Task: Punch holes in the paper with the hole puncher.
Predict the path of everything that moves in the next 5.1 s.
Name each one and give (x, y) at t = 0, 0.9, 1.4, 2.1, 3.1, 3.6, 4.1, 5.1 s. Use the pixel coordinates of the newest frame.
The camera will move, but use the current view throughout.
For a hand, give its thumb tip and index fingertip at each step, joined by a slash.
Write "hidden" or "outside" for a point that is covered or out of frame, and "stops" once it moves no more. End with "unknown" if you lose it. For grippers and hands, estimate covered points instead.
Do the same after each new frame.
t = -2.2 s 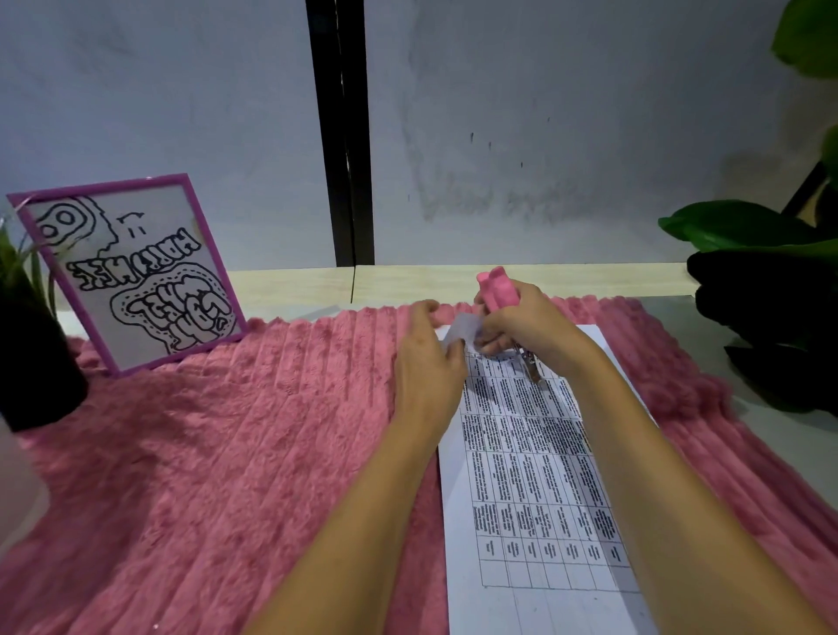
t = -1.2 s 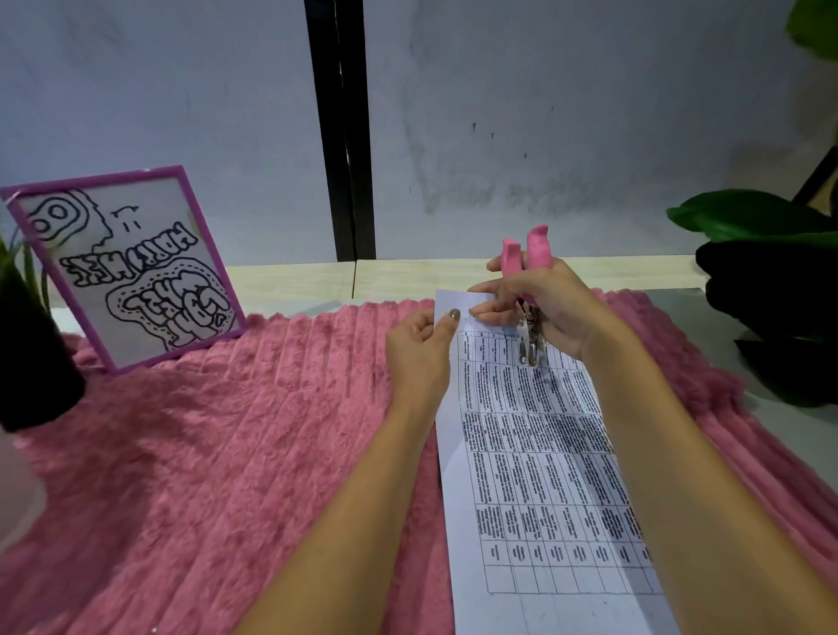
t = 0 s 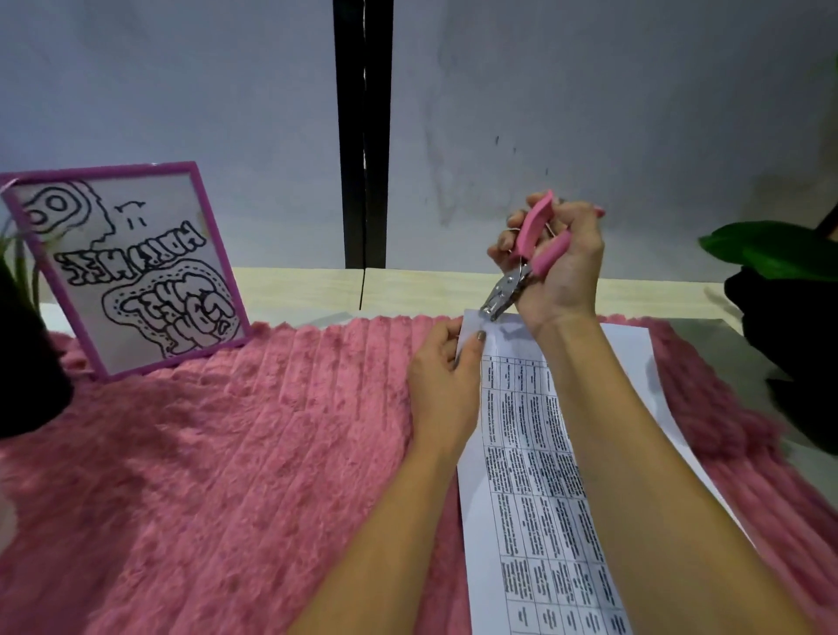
pink-handled hole puncher: (529, 258) (528, 265) (535, 273) (610, 278) (616, 295) (676, 294) (674, 300) (663, 284)
printed paper sheet: (557, 498) (558, 506) (567, 502) (574, 503) (581, 506) (582, 501) stops
left hand: (479, 333)/(482, 330) (477, 322)/(476, 329) (479, 325)/(478, 330) (479, 323)/(477, 329) (508, 354)/(502, 330) (509, 354)/(509, 330) stops
right hand: (544, 205)/(524, 202) (539, 214)/(527, 224) (547, 220)/(528, 222) (626, 234)/(610, 240) (637, 248)/(608, 242) (699, 253)/(683, 257) (697, 259)/(689, 263) (682, 235)/(656, 233)

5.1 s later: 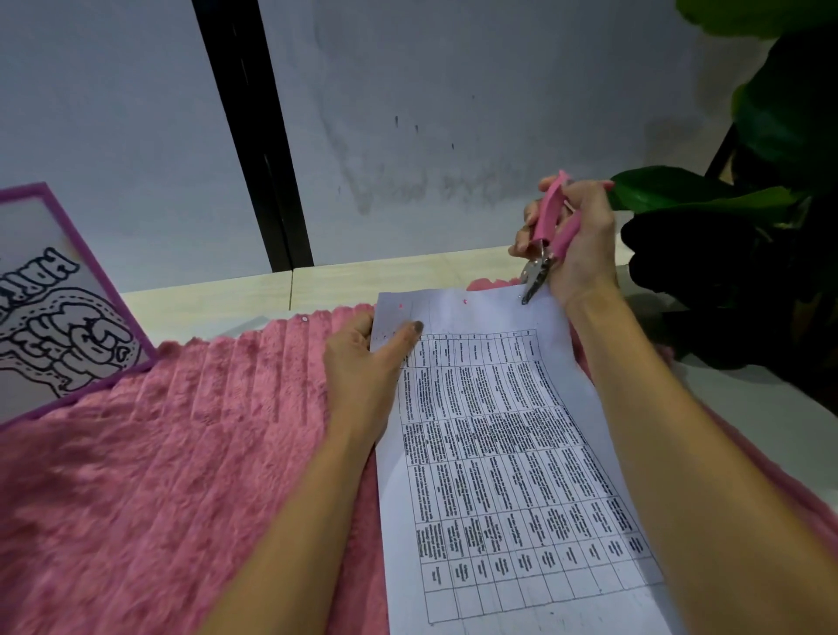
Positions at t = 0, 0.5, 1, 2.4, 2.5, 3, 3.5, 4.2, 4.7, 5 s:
pink-handled hole puncher: (549, 240) (562, 230) (560, 224) (602, 219) (594, 178) (350, 336) (299, 346) (527, 292) (450, 298) (442, 303)
printed paper sheet: (498, 452) (501, 451) (511, 450) (476, 380) (411, 387) (93, 557) (127, 563) (139, 532) stops
printed paper sheet: hidden hidden hidden hidden (496, 485) (496, 485) (496, 485) (496, 485) (473, 453) (463, 467)
left hand: (416, 327)/(413, 308) (414, 326)/(409, 308) (525, 274)/(521, 255) (458, 191)/(373, 106) (381, 223)/(188, 180) (39, 557)/outside (32, 588)/(41, 534) (424, 353)/(408, 368) (421, 368)/(380, 335) (401, 365)/(367, 325)
right hand: (555, 190)/(536, 192) (574, 178)/(552, 184) (576, 166)/(552, 176) (552, 270)/(544, 199) (539, 230)/(529, 159) (319, 361)/(321, 331) (306, 362)/(307, 339) (481, 270)/(486, 260) (425, 318)/(423, 309) (419, 326)/(409, 307)

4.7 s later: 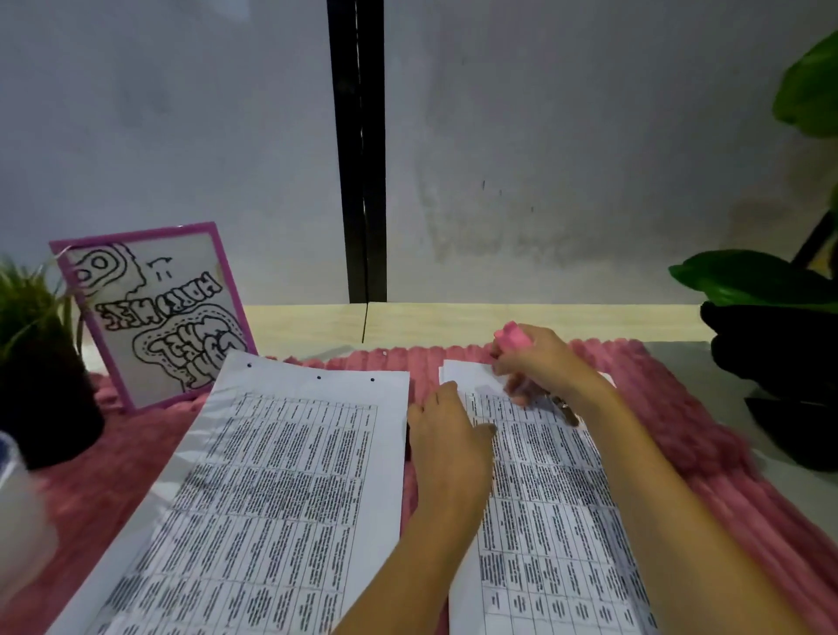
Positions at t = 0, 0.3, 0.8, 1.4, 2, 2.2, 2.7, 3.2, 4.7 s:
pink-handled hole puncher: (524, 354) (517, 358) (524, 358) (529, 340) (514, 299) (510, 298) (500, 302) (505, 307) (572, 322)
printed paper sheet: (550, 511) (540, 522) (535, 527) (528, 525) (518, 512) (525, 513) (518, 517) (518, 517) (558, 519)
left hand: (492, 417)/(456, 379) (473, 411)/(444, 368) (448, 383)/(451, 369) (443, 390)/(437, 357) (448, 393)/(457, 361) (449, 393)/(457, 359) (452, 391)/(456, 353) (452, 392)/(458, 355) (463, 391)/(461, 357)
right hand: (498, 369)/(496, 360) (492, 377)/(485, 357) (497, 373)/(488, 359) (494, 346)/(491, 323) (560, 235)/(510, 257) (556, 235)/(506, 257) (536, 237)/(492, 262) (537, 247)/(500, 272) (609, 268)/(572, 287)

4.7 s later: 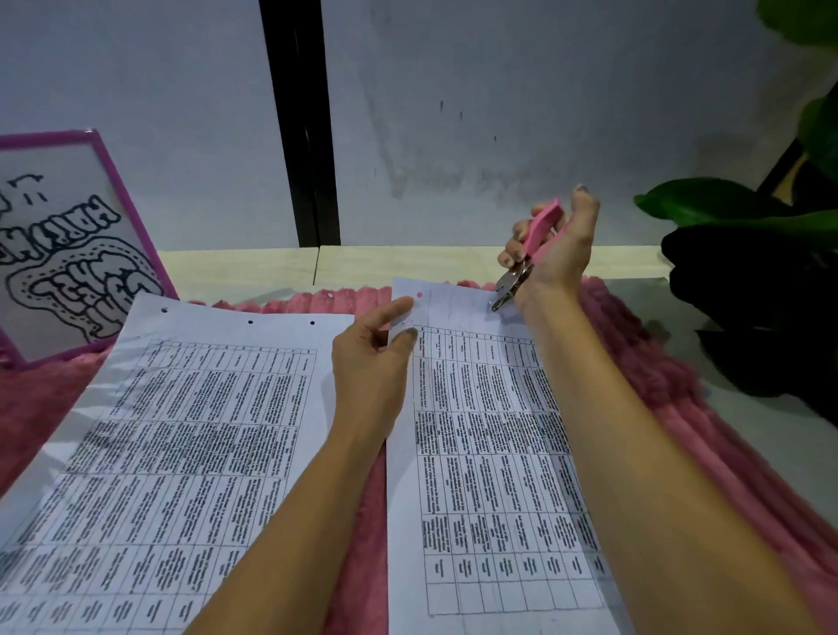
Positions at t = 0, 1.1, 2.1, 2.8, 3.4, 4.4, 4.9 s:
pink-handled hole puncher: (530, 254) (536, 260) (586, 265) (586, 263) (621, 262) outside outside
printed paper sheet: (500, 454) (506, 455) (506, 458) (509, 458) (508, 457) (582, 258) (570, 206)
left hand: (412, 330)/(410, 294) (438, 340)/(434, 307) (432, 343)/(431, 307) (434, 343)/(431, 306) (431, 341)/(429, 307) (485, 260)/(504, 222) (349, 231)/(368, 122)
right hand: (571, 191)/(531, 214) (591, 194)/(532, 212) (634, 204)/(591, 230) (637, 207)/(588, 227) (672, 203)/(614, 218) (826, 263)/(731, 208) outside/(812, 129)

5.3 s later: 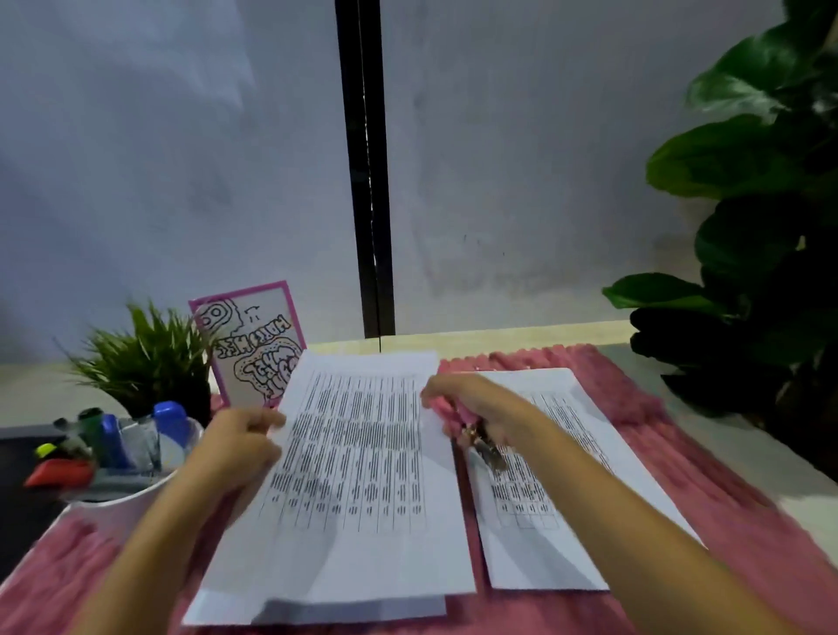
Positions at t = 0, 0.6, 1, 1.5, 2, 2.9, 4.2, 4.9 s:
pink-handled hole puncher: (467, 427) (449, 448) (458, 387) (477, 371) (486, 358) (498, 354) (558, 358) (515, 358)
printed paper sheet: (351, 456) (348, 477) (351, 463) stops
printed paper sheet: (557, 458) (557, 458) (557, 458) (557, 458) (487, 392) (498, 386) (506, 401) (480, 393)
left hand: (269, 462)/(283, 424) (259, 485)/(272, 475) (320, 434)/(334, 406) (472, 409)/(468, 392) (468, 398)/(454, 369) (461, 382)/(464, 374) (459, 381)/(461, 363) (447, 392)/(456, 367)
right hand: (422, 401)/(429, 409) (397, 424)/(409, 409) (438, 406)/(450, 397) (474, 385)/(472, 376) (479, 375)/(470, 359) (479, 361)/(472, 348) (539, 359)/(526, 354) (496, 363)/(487, 355)

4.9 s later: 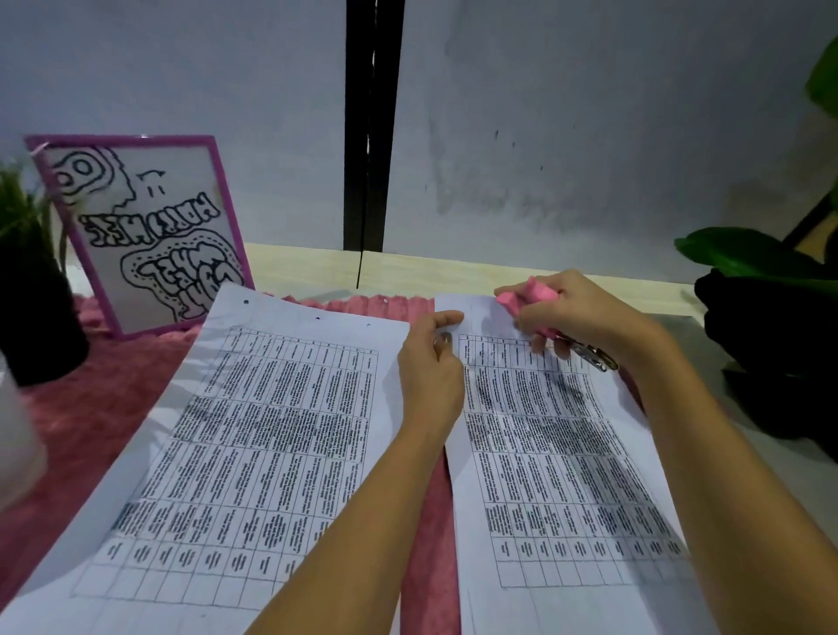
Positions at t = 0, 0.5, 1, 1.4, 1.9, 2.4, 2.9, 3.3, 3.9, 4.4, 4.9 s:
pink-handled hole puncher: (545, 318) (557, 233) (522, 260) (513, 258) (515, 267) (562, 283) (582, 282) (581, 281) (586, 292) (630, 295) (631, 293)
printed paper sheet: (547, 452) (543, 468) (530, 468) (527, 467) (527, 471) (537, 473) (543, 472) (544, 470) (545, 470) (551, 475) (550, 475)
left hand: (439, 347)/(458, 316) (460, 342)/(482, 319) (457, 340)/(472, 302) (460, 341)/(476, 303) (470, 343)/(476, 315) (465, 339)/(468, 311) (462, 341)/(474, 313) (467, 341)/(481, 314) (483, 353)/(487, 323) stops
right hand: (516, 322)/(505, 307) (612, 153)/(549, 176) (575, 190)/(518, 213) (558, 192)/(511, 215) (547, 206)/(517, 228) (608, 221)/(559, 242) (633, 222)/(585, 243) (630, 224)/(588, 245) (635, 226)/(579, 247) (688, 235)/(634, 253) (681, 243)/(642, 262)

